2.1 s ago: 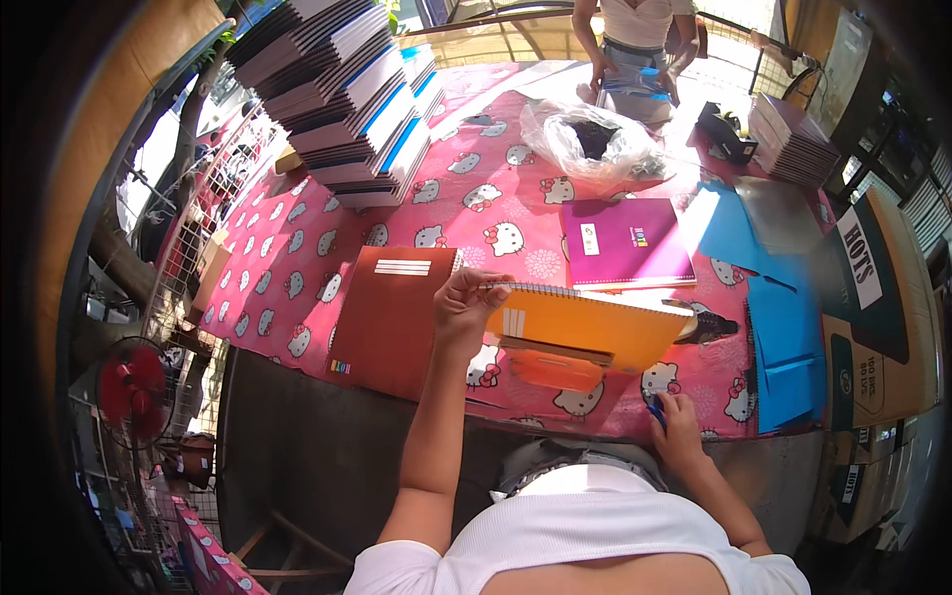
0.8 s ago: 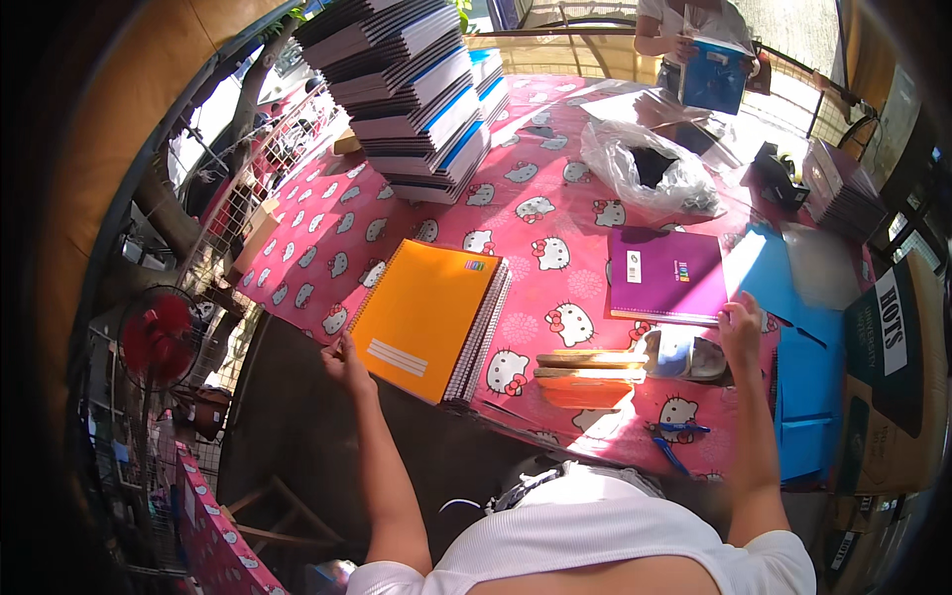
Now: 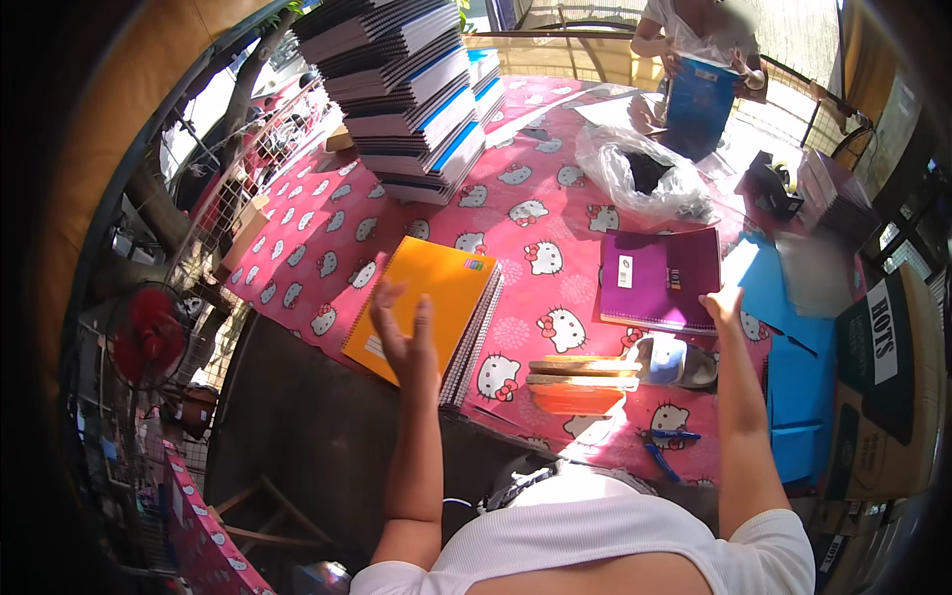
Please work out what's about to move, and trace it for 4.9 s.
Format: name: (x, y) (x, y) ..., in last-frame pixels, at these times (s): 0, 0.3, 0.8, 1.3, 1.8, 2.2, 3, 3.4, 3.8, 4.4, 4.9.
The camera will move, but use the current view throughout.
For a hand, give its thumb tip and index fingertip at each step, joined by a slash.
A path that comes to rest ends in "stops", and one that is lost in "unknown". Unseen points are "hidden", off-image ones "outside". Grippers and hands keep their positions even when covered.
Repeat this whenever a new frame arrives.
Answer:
purple spiral notebook: (660, 278) (649, 295) (590, 375) (611, 422) (609, 388) (524, 364) (533, 357) (538, 355) (534, 354) (537, 357) (528, 360)
left hand: (404, 311)/(378, 294) (498, 293)/(552, 307) (509, 404)/(499, 376) (541, 430)/(517, 411) (531, 380)/(506, 355) (636, 414)/(635, 358) (634, 395)/(638, 381) (633, 394)/(636, 385) (636, 394)/(635, 386) (635, 403)/(631, 394) (626, 402)/(627, 391)
right hand: (691, 293)/(699, 286) (711, 308)/(725, 306) (645, 421)/(654, 387) (655, 393)/(660, 390) (648, 379)/(651, 372) (621, 408)/(621, 397) (758, 388)/(767, 379) (740, 382)/(754, 373) (728, 388)/(735, 371) (669, 413)/(667, 400) (664, 409)/(666, 397)

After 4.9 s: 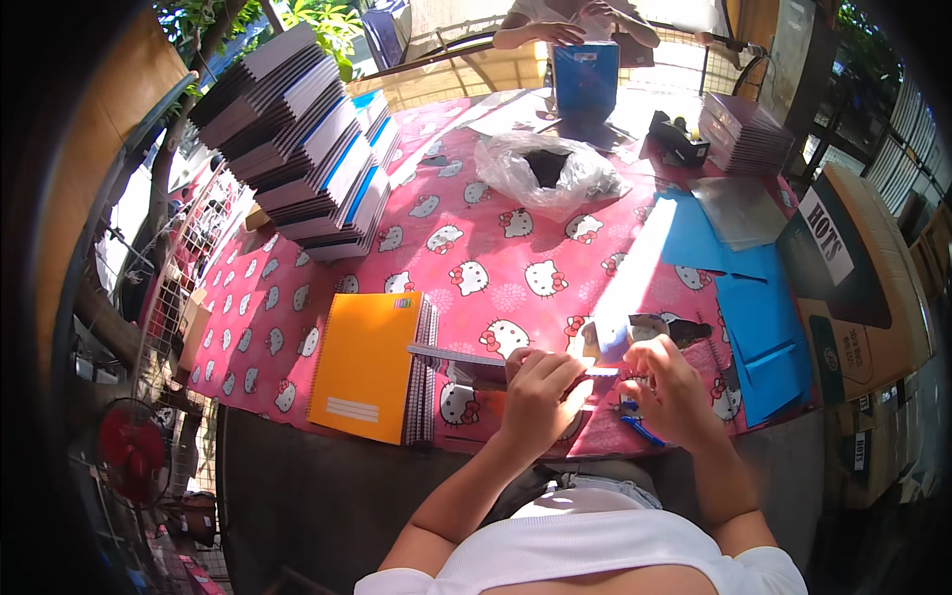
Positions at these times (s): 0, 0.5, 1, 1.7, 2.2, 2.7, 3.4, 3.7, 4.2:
purple spiral notebook: (488, 369) (489, 376) (490, 376) (505, 387) (502, 379) (530, 373) (535, 367) stops
blue and white slide sandal: (622, 336) (622, 336) (622, 336) (620, 323) (623, 354) (563, 329) (538, 307) (554, 299) (501, 314)
left hand: (593, 383)/(589, 372) (597, 384)/(593, 372) (593, 384)/(591, 366) (572, 401)/(570, 374) (570, 392)/(555, 360) (511, 370)/(481, 349) (497, 358)/(467, 333) (485, 361)/(457, 330) (456, 351)/(446, 329)
right hand: (632, 380)/(630, 367) (620, 381)/(621, 366) (615, 376)/(618, 366) (645, 342)/(648, 320) (630, 359)/(623, 330) (591, 352)/(579, 324) (563, 322)/(550, 294) (544, 337)/(526, 303) (534, 326)/(522, 301)

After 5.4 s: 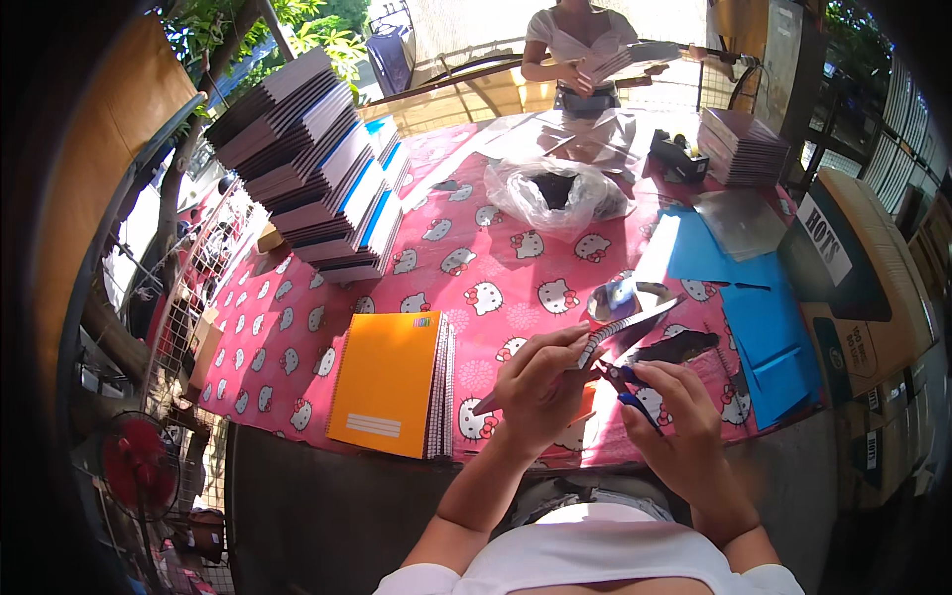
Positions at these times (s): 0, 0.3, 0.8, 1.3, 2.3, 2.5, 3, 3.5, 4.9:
purple spiral notebook: (602, 345) (602, 354) (393, 358) (385, 379) (387, 389) stops
blue-handled cutting pliers: (625, 387) (621, 399) (656, 411) (669, 411) (669, 411) (669, 411) (669, 411) (669, 411) (454, 439)
orange and wood notebook stand: (585, 402) (585, 402) (585, 402) (545, 398) (542, 309) stops
stack of spiral notebooks with a red-brown cover: (440, 394) (440, 394) (440, 394) (440, 394) (385, 457) (380, 462) (391, 455) (431, 397) (431, 397)
left hand: (591, 353)/(579, 352) (585, 366)/(582, 357) (294, 395)/(285, 380) (423, 338)/(407, 305) (310, 440)/(333, 423) (299, 426)/(316, 409) (308, 406)/(336, 390) (301, 406)/(313, 393) (434, 457)/(430, 466)
right hand: (625, 411)/(640, 373) (629, 407)/(618, 390) (648, 422)/(655, 395) (563, 387)/(549, 357) (442, 274)/(442, 300) (448, 298)/(446, 298) (428, 339)/(448, 318) (518, 416)/(527, 360) (460, 453)/(455, 426)

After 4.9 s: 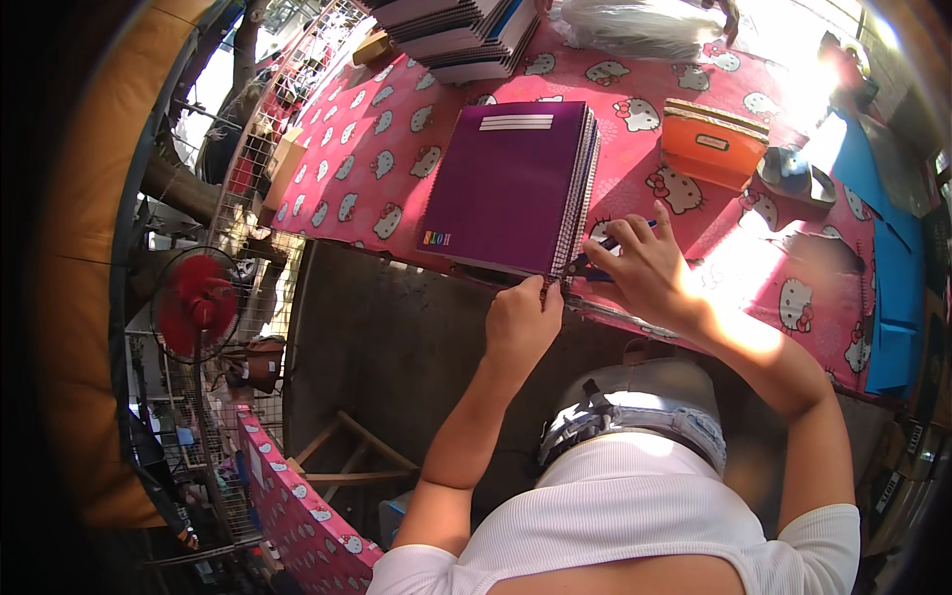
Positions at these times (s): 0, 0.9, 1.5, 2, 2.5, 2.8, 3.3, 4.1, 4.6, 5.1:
left hand: (553, 283)/(543, 293) (553, 282)/(546, 295) (557, 283)/(548, 299) (554, 283)/(546, 296) (561, 284)/(549, 297) (558, 284)/(550, 296) (563, 285)/(552, 280) (559, 288)/(556, 288) stops
right hand: (587, 285)/(591, 247) (594, 283)/(618, 239) (591, 282)/(608, 232) (592, 293)/(622, 264) (586, 288)/(619, 263) (582, 291)/(623, 273) (588, 289)/(605, 240) (601, 289)/(627, 259) (593, 286)/(606, 238) (590, 291)/(615, 255)

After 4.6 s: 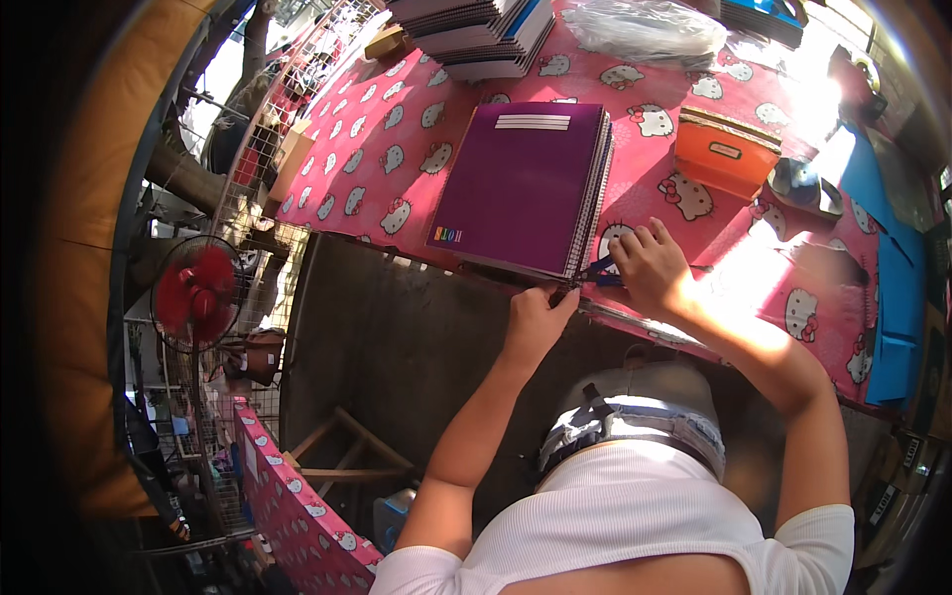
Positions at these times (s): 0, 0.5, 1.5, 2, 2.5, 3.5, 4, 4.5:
right hand: (603, 289)/(617, 242) (599, 295)/(625, 260) (605, 290)/(615, 243) (595, 298)/(629, 275) (599, 288)/(618, 241) (596, 289)/(615, 244) (614, 288)/(631, 249) (606, 304)/(638, 282)

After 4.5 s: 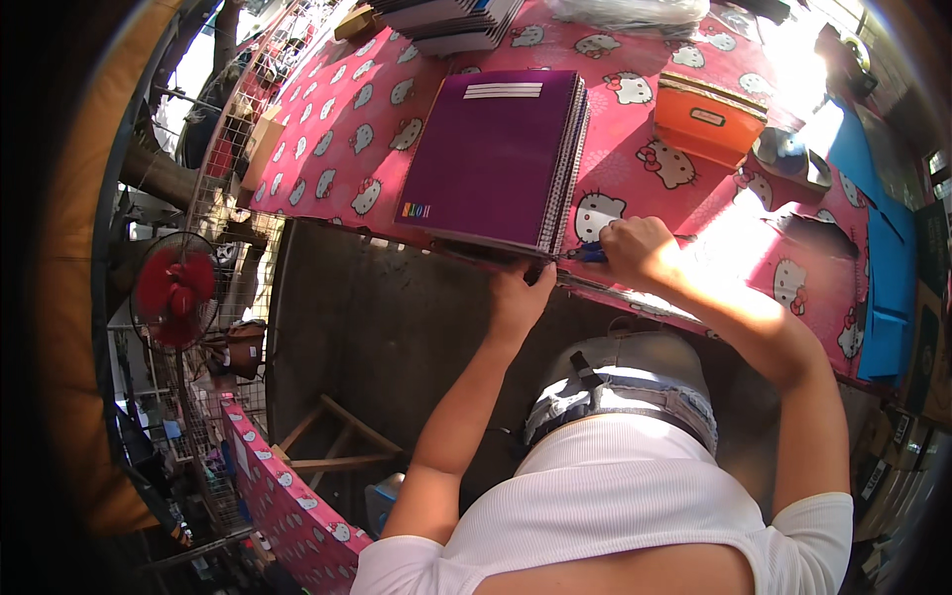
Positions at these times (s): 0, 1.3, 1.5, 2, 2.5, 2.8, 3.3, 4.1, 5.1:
blue-handled cutting pliers: (588, 253) (595, 256) (588, 246) (581, 254) (579, 252) (619, 249) (686, 241) (653, 241) (589, 244)
left hand: (553, 266)/(545, 259) (555, 265)/(547, 262) (563, 265)/(557, 264) (557, 268)/(550, 265) (566, 269)/(555, 266) (564, 282)/(560, 282) (641, 22)/(653, 23) (613, 154)/(582, 98) (564, 180)/(576, 137)
right hand: (587, 275)/(621, 252) (592, 272)/(623, 245) (588, 262)/(606, 220) (581, 275)/(613, 251) (581, 266)/(604, 236) (620, 266)/(642, 237) (676, 260)/(692, 216) (659, 268)/(657, 226) (591, 261)/(587, 221)

